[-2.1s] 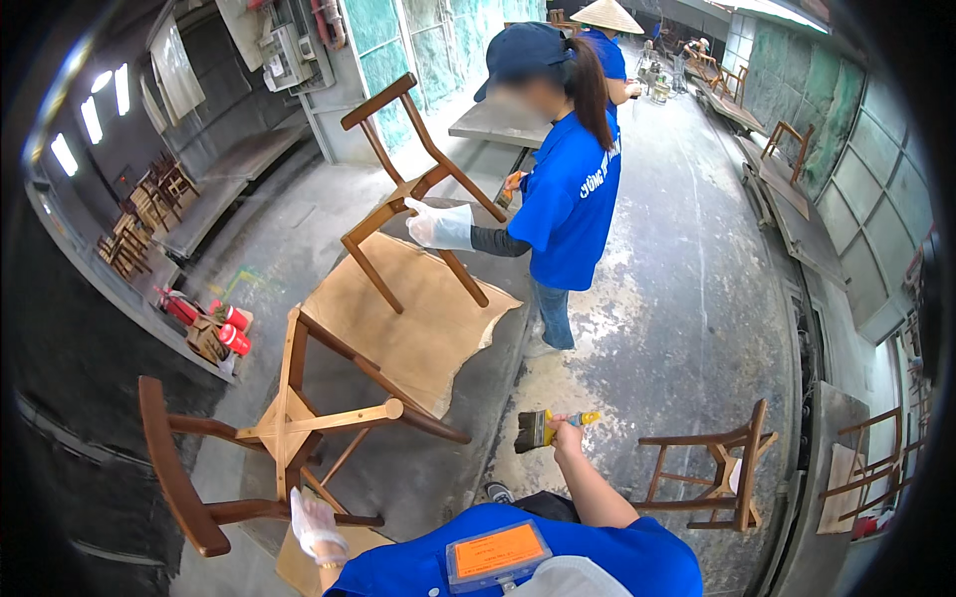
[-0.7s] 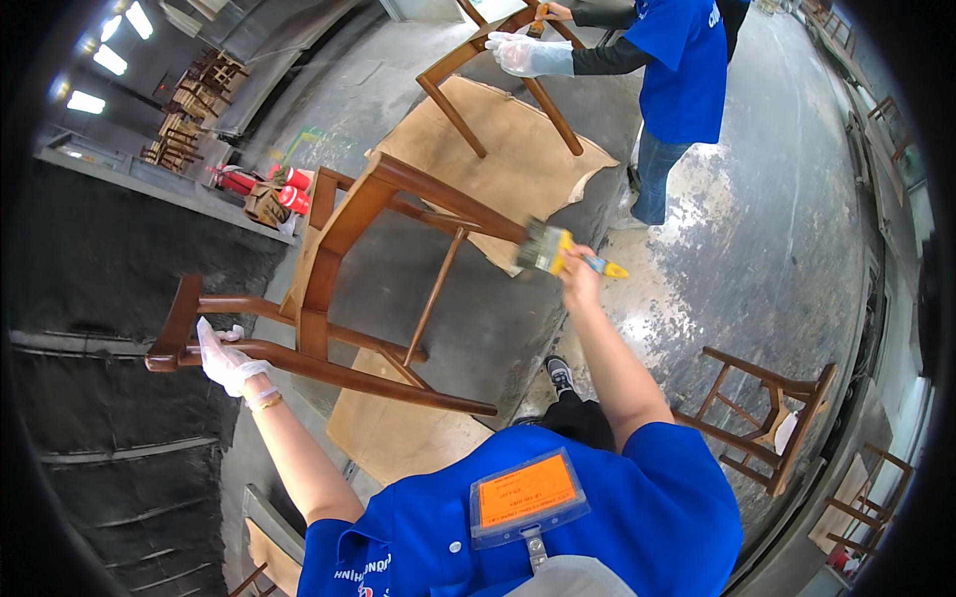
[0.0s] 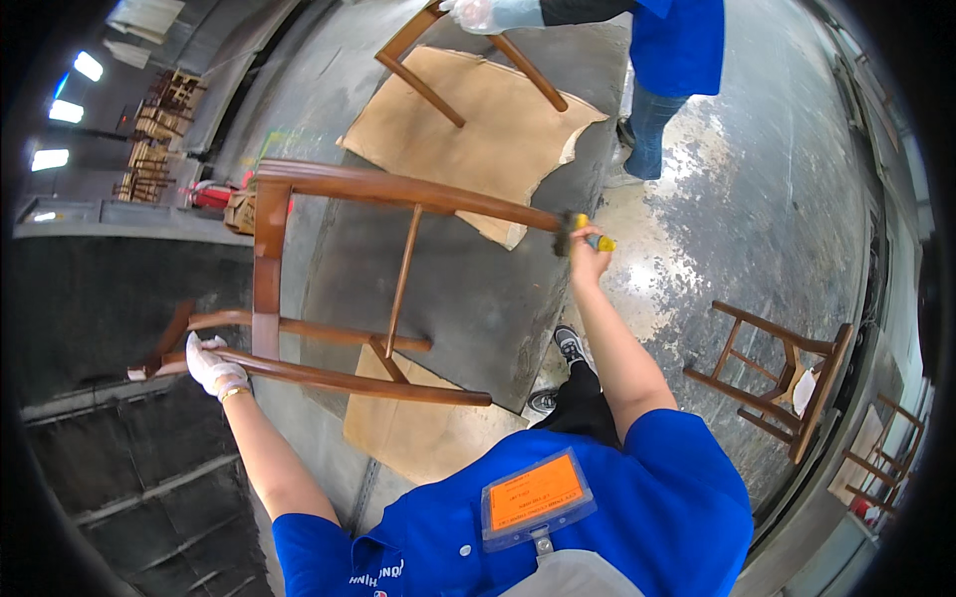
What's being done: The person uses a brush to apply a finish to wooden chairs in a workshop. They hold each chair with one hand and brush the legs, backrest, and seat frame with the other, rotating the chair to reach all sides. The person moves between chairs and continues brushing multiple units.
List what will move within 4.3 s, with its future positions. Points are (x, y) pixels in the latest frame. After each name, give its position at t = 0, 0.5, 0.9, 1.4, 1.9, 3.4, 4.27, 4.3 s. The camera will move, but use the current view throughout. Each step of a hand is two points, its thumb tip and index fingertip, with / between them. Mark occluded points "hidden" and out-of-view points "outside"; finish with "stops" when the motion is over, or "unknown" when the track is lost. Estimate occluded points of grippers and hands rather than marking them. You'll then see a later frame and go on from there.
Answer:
yellow-handled paintbrush: (578, 234) (382, 157) (584, 219) (355, 236) (257, 324) (445, 338) (442, 265) (446, 244)
tall wooden chair frame: (291, 276) (301, 281) (308, 277) (309, 303) (309, 319) (323, 273) (308, 259) (308, 252)
left hand: (191, 333)/(198, 346) (202, 343)/(216, 350) (213, 339)/(238, 349) (174, 344)/(196, 353) (184, 352)/(191, 332) (177, 301)/(181, 312) (180, 307)/(190, 323) (179, 308)/(189, 323)
right hand: (567, 231)/(569, 229) (389, 169)/(401, 165) (580, 211)/(587, 212) (358, 253)/(362, 258) (276, 346)/(288, 338) (451, 342)/(460, 334) (448, 280)/(446, 282) (452, 256)/(450, 257)

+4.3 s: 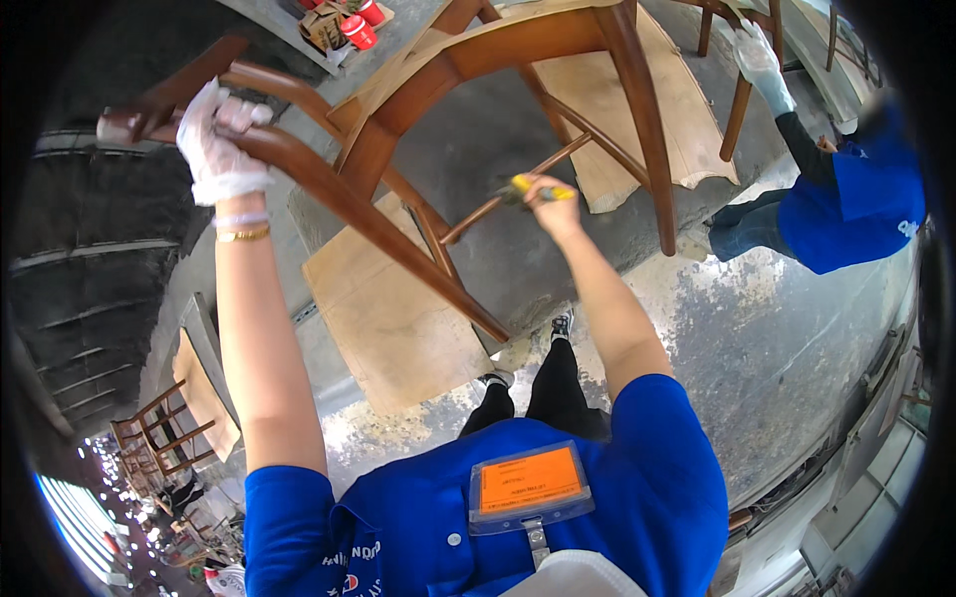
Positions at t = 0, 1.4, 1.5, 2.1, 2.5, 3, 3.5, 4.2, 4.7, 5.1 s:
yellow-handled paintbrush: (527, 188) (683, 402) (681, 401) (668, 354) (686, 322) (710, 152) (677, 243) (534, 274) (670, 119) (477, 73)
tall wooden chair frame: (403, 104) (452, 159) (460, 155) (540, 116) (549, 127) (559, 113) (496, 46) (472, 55) (482, 44) (490, 29)
left hand: (215, 83)/(215, 107) (415, 165)/(404, 162) (465, 143)/(452, 141) (446, 224)/(412, 217) (447, 173)/(444, 187) (417, 88)/(412, 119) (359, 10)/(366, 42) outside/(361, 7) outside outside
right hand: (524, 201)/(523, 202) (684, 393)/(687, 392) (679, 392)/(682, 390) (666, 349)/(670, 349) (687, 318)/(696, 318) (724, 173)/(737, 182) (678, 235)/(688, 236) (542, 284)/(542, 290) (658, 132)/(662, 149) (466, 95)/(482, 98)

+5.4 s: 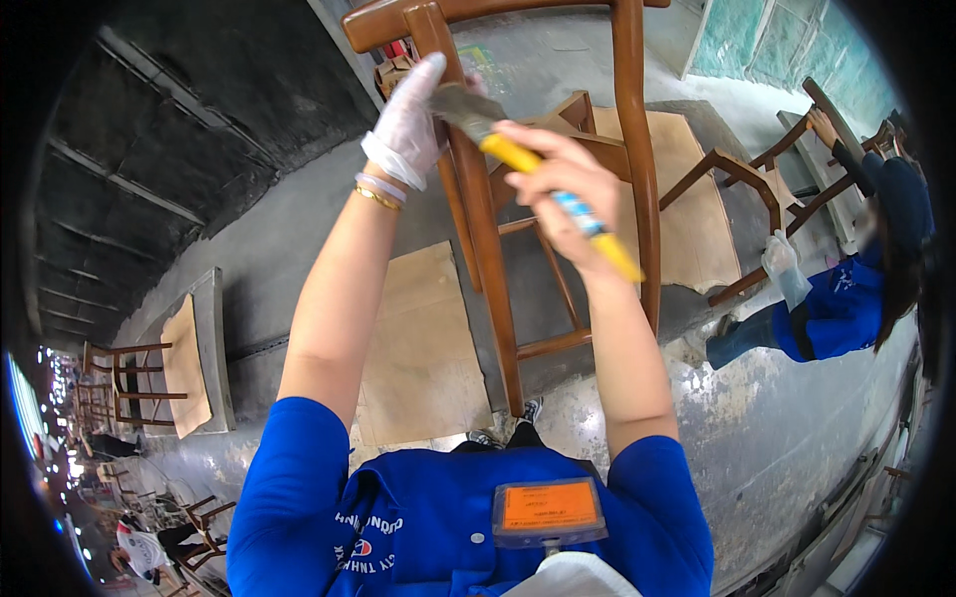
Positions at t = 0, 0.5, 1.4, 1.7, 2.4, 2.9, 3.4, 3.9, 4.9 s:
yellow-handled paintbrush: (523, 164) (482, 123) (564, 411) (563, 407) (678, 344) (680, 274) (728, 184) (640, 139) (818, 180)
tall wooden chair frame: (530, 164) (517, 161) (548, 171) (547, 171) (559, 156) (560, 146) (581, 174) (581, 186) (599, 195)
left hand: (436, 60)/(463, 66) (376, 33)/(470, 52) (482, 39)/(479, 50) (482, 39)/(478, 48) (491, 41)/(485, 60) (484, 59)/(487, 74) (520, 121)/(519, 140) (543, 138)/(537, 148) (562, 166)/(559, 177)
right hand: (524, 198)/(534, 208) (499, 149)/(493, 141) (558, 406)/(562, 404) (560, 389)/(569, 391) (680, 349)/(684, 353) (674, 266)/(677, 265) (738, 173)/(748, 172) (631, 164)/(643, 160) (813, 174)/(821, 186)

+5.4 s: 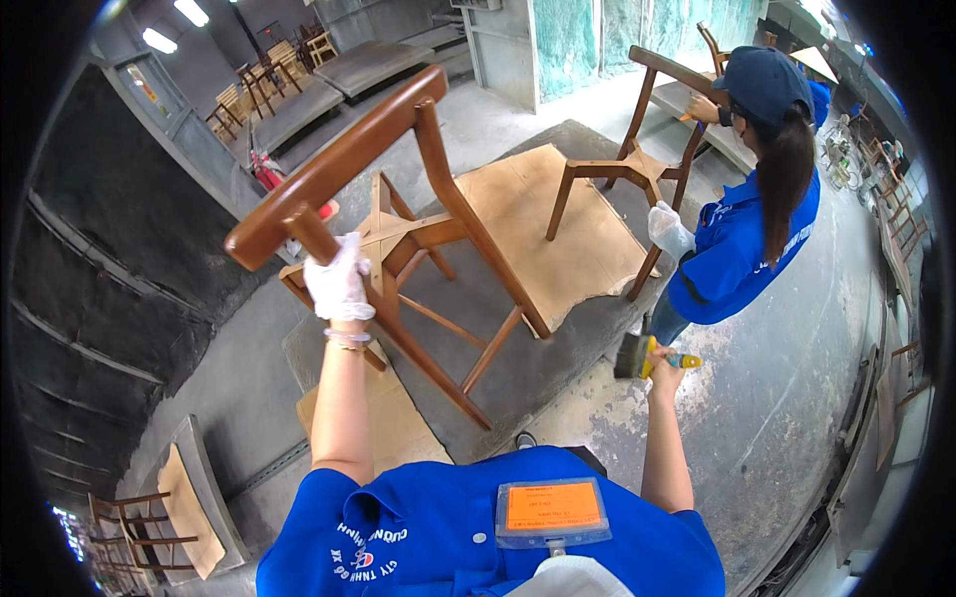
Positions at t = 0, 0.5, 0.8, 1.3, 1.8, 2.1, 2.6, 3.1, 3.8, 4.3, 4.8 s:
yellow-handled paintbrush: (650, 357) (563, 263) (381, 334) (362, 365) (458, 425) hidden hidden hidden hidden hidden outside
tall wooden chair frame: (396, 246) (392, 268) (423, 256) stops
left hand: (352, 236)/(344, 242) (395, 288)/(391, 296) (392, 370)/(385, 368) (386, 537)/(385, 541) (375, 495)/(373, 493) (382, 557)/(383, 557) (420, 589)/(428, 589) (472, 584)/(480, 586) (506, 586)/(512, 584) (509, 592)/(515, 590) outside/(445, 576)
right hand: (647, 354)/(653, 352) (562, 275)/(572, 281) (388, 341)/(396, 351) (347, 383)/(355, 397) (454, 434)/(454, 426) (538, 459)/(549, 453) (450, 418)/(455, 410) (466, 440)/(463, 435) (459, 450)/(455, 446) (463, 469)/(460, 464) (425, 591)/(415, 595)

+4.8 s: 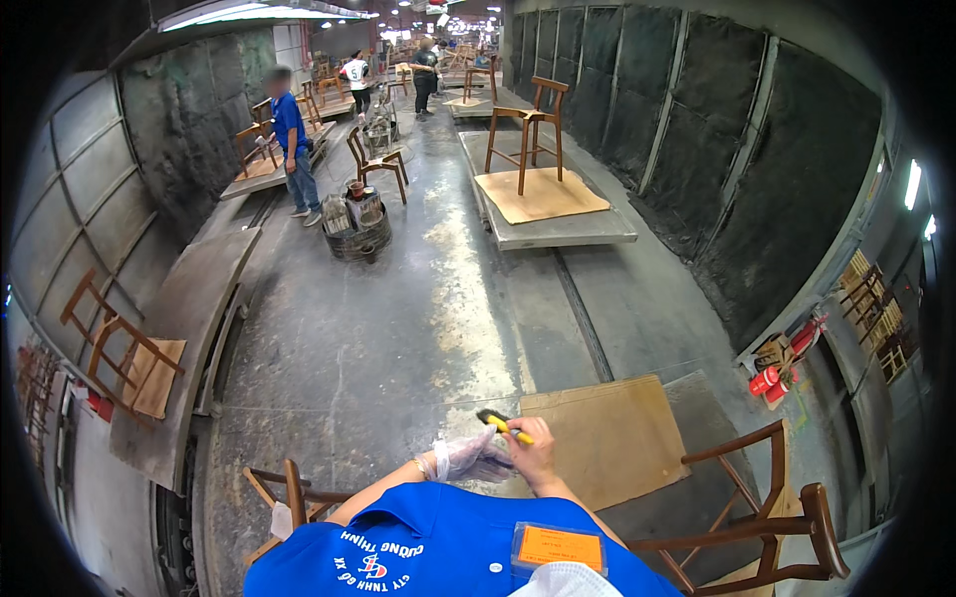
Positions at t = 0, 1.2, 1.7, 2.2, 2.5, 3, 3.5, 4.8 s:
yellow-handled paintbrush: (502, 425) (364, 479) (362, 475) (358, 494) (361, 491) (365, 468) (364, 477) (372, 483)
left hand: (494, 435)/(507, 460) (369, 473)/(382, 480) (372, 473)/(381, 486) (371, 489)/(377, 502) (372, 487)/(377, 500) (378, 470)/(385, 483) (377, 479)/(382, 490) (381, 486)/(386, 498)
right hand: (507, 438)/(511, 428) (429, 507)/(426, 505) (407, 507)/(404, 503) (549, 501)/(543, 515) (566, 504)/(554, 517) (559, 494)/(545, 505) (573, 523)/(564, 531) (511, 498)/(510, 499)

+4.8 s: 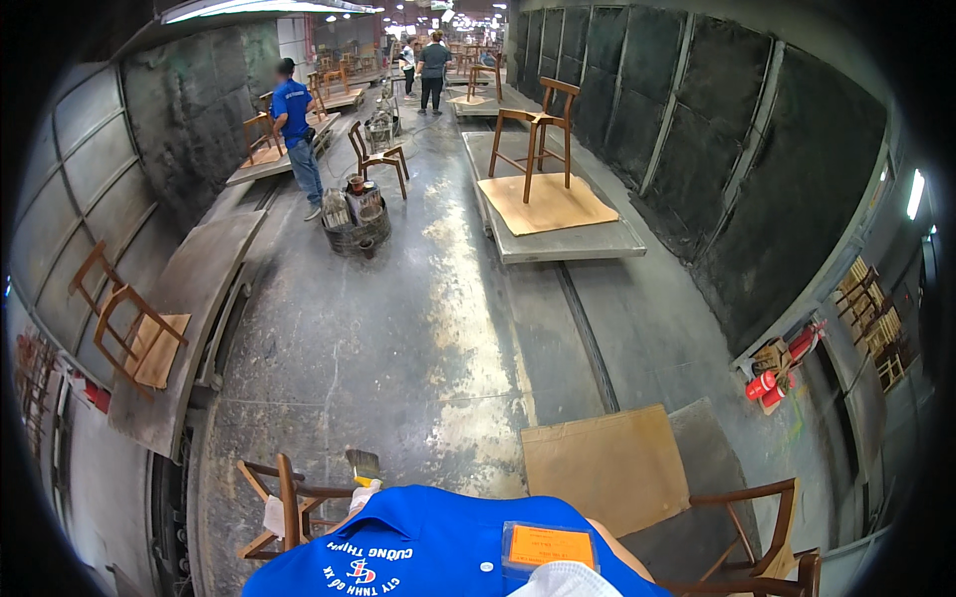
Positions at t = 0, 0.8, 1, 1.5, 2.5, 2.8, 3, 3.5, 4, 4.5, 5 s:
yellow-handled paintbrush: (364, 475) (353, 459) (355, 452) (383, 401) (430, 260) (425, 216) (434, 194) (529, 178) (553, 179) (506, 248) (422, 247)
left hand: (374, 478)/(378, 491) (363, 469)/(365, 480) (363, 459)/(365, 471) (389, 400)/(393, 414) (435, 265)/(440, 265) (430, 222)/(431, 225) (437, 201)/(438, 207) (453, 169)/(456, 179) (494, 138)/(498, 152) (536, 122)/(543, 129) (537, 118)/(544, 124)
right hand: (508, 493)/(506, 494) (502, 518)/(503, 520) (507, 533)/(508, 535) (522, 498)/(522, 500) (433, 260)/(428, 248) (427, 222)/(423, 207) (436, 204)/(435, 187) (535, 176)/(534, 179) (560, 178)/(560, 181) (506, 248)/(506, 250) (419, 250)/(422, 248)

